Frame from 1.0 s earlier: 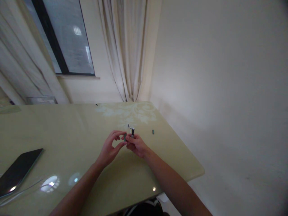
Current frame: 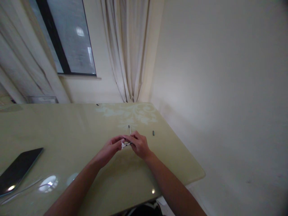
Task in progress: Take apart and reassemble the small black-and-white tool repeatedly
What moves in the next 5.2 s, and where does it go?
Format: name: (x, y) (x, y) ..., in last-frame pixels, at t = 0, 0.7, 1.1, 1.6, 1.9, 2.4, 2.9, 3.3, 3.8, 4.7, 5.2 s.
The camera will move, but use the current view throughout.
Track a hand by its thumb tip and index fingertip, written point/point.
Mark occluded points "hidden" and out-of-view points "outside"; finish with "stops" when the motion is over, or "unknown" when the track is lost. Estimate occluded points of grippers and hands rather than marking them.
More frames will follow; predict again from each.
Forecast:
black-and-white razor: (128, 144) (129, 136) (128, 137) (129, 138) (128, 139) (129, 139) (129, 138) (128, 138) (128, 137) (128, 138) (130, 133)
left hand: (126, 140)/(129, 138) (121, 138)/(123, 130) (122, 139)/(124, 131) (123, 141)/(124, 132) (122, 142)/(124, 133) (123, 141)/(124, 133) (123, 142)/(125, 133) (123, 140)/(124, 132) (122, 140)/(124, 131) (123, 140)/(124, 133) (113, 132)/(115, 132)
right hand: (129, 141)/(122, 136) (127, 138)/(125, 135) (127, 139)/(125, 136) (126, 140)/(124, 138) (126, 141)/(122, 138) (126, 140)/(122, 139) (125, 139)/(123, 139) (125, 138)/(123, 139) (124, 138)/(123, 139) (124, 139)/(122, 140) (129, 132)/(126, 135)

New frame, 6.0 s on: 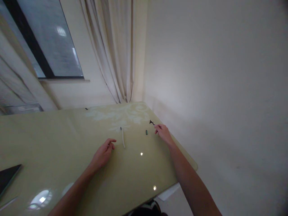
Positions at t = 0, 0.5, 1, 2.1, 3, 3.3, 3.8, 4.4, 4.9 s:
black-and-white razor: (155, 126) (155, 130) (153, 132) stops
small green razor cartridge: (146, 132) (146, 132) hidden (117, 139) (124, 142) (124, 142) (120, 139) (115, 136) (118, 138)
white toothbrush with dark bristles: (123, 137) (125, 137) (151, 125) (131, 130) (125, 137) (122, 137) (121, 136) (121, 140) (120, 142)
left hand: (114, 143)/(116, 142) (125, 141)/(122, 147) (144, 135)/(142, 140) (121, 139)/(115, 137) (124, 144)/(122, 143) (125, 143)/(123, 136) (122, 141)/(121, 135) (117, 138)/(115, 132) (119, 139)/(119, 133)
right hand: (156, 125)/(154, 129) (155, 129)/(155, 130) (146, 125)/(144, 133) (135, 122)/(134, 133) (123, 138)/(126, 139) (122, 139)/(123, 140) (123, 134)/(122, 140) (124, 134)/(127, 142) (122, 136)/(126, 144)

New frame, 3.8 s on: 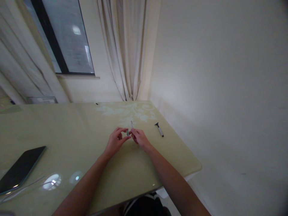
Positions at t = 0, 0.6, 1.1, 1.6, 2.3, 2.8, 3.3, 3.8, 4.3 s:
small green razor cartridge: (128, 133) (123, 130) (125, 132) stops
white toothbrush with dark bristles: (133, 128) (133, 132) (133, 133) stops
left hand: (129, 135)/(128, 130) (125, 132)/(123, 127) (127, 134)/(126, 128) stops

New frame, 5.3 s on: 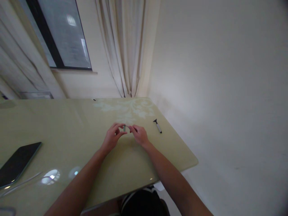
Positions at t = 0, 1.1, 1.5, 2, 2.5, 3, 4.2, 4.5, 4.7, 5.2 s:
right hand: (129, 126)/(130, 133) (128, 128)/(130, 135) (128, 128)/(129, 136) (128, 127)/(130, 134) (129, 127)/(131, 135) (130, 127)/(133, 136) (130, 127)/(131, 134) (131, 127)/(133, 134) (132, 126)/(136, 134) (130, 128)/(135, 136)

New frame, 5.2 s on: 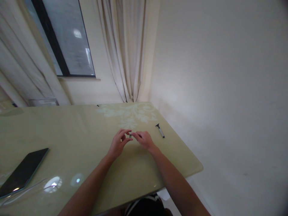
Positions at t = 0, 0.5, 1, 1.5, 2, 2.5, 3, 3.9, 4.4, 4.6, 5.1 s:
black-and-white razor: (161, 131) (161, 131) (161, 131) (161, 131) (161, 131) (161, 131) (161, 131) (160, 129) (158, 130) (152, 129) (126, 131)
small green razor cartridge: (130, 136) (132, 140) (150, 130) (149, 132) (149, 131) (150, 132) (150, 132) (150, 132) (133, 132) (114, 135) (112, 135)
white toothbrush with dark bristles: (137, 134) (164, 118) (169, 130) stops
left hand: (131, 136)/(131, 131) (135, 142)/(131, 137) (150, 133)/(149, 129) (151, 134)/(149, 130) (151, 133)/(150, 130) (149, 129)/(147, 132) (143, 141)/(143, 144) (149, 135)/(148, 128) (134, 134)/(134, 131) (115, 136)/(115, 133) (113, 137)/(113, 133)
right hand: (133, 132)/(138, 141) (161, 115)/(156, 119) (166, 125)/(163, 128) (166, 128)/(165, 130) (167, 128)/(166, 129) (163, 123)/(162, 124) (146, 132)/(148, 134) (159, 126)/(159, 126) (158, 130)/(157, 129) (152, 130)/(151, 129) (126, 132)/(125, 130)

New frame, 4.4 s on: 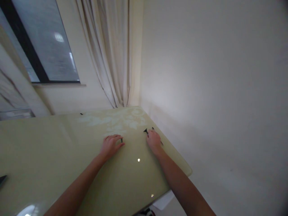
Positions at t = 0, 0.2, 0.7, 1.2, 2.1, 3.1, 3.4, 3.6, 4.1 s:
black-and-white razor: (148, 135) (141, 135) (114, 140) (113, 144) (113, 144) (115, 142) (115, 145) (118, 149) (117, 151)
small green razor cartridge: (122, 140) (100, 146) (98, 146) (97, 146) (95, 146) (94, 147) stops
white toothbrush with dark bristles: (158, 137) (158, 137) (158, 137) (157, 136) (119, 140) stops
left hand: (123, 143)/(123, 139) (102, 148)/(102, 144) (99, 148)/(99, 144) (99, 147)/(98, 144) (98, 146)/(97, 144) (107, 146)/(108, 140) (110, 149)/(109, 141) (112, 152)/(113, 144) (115, 156)/(115, 145)
right hand: (149, 135)/(148, 134) (142, 136)/(141, 134) (114, 141)/(114, 139) (154, 132)/(155, 129) (119, 141)/(118, 140) (120, 144)/(120, 143) (119, 148)/(117, 145) (117, 151)/(117, 152) (116, 152)/(118, 158)

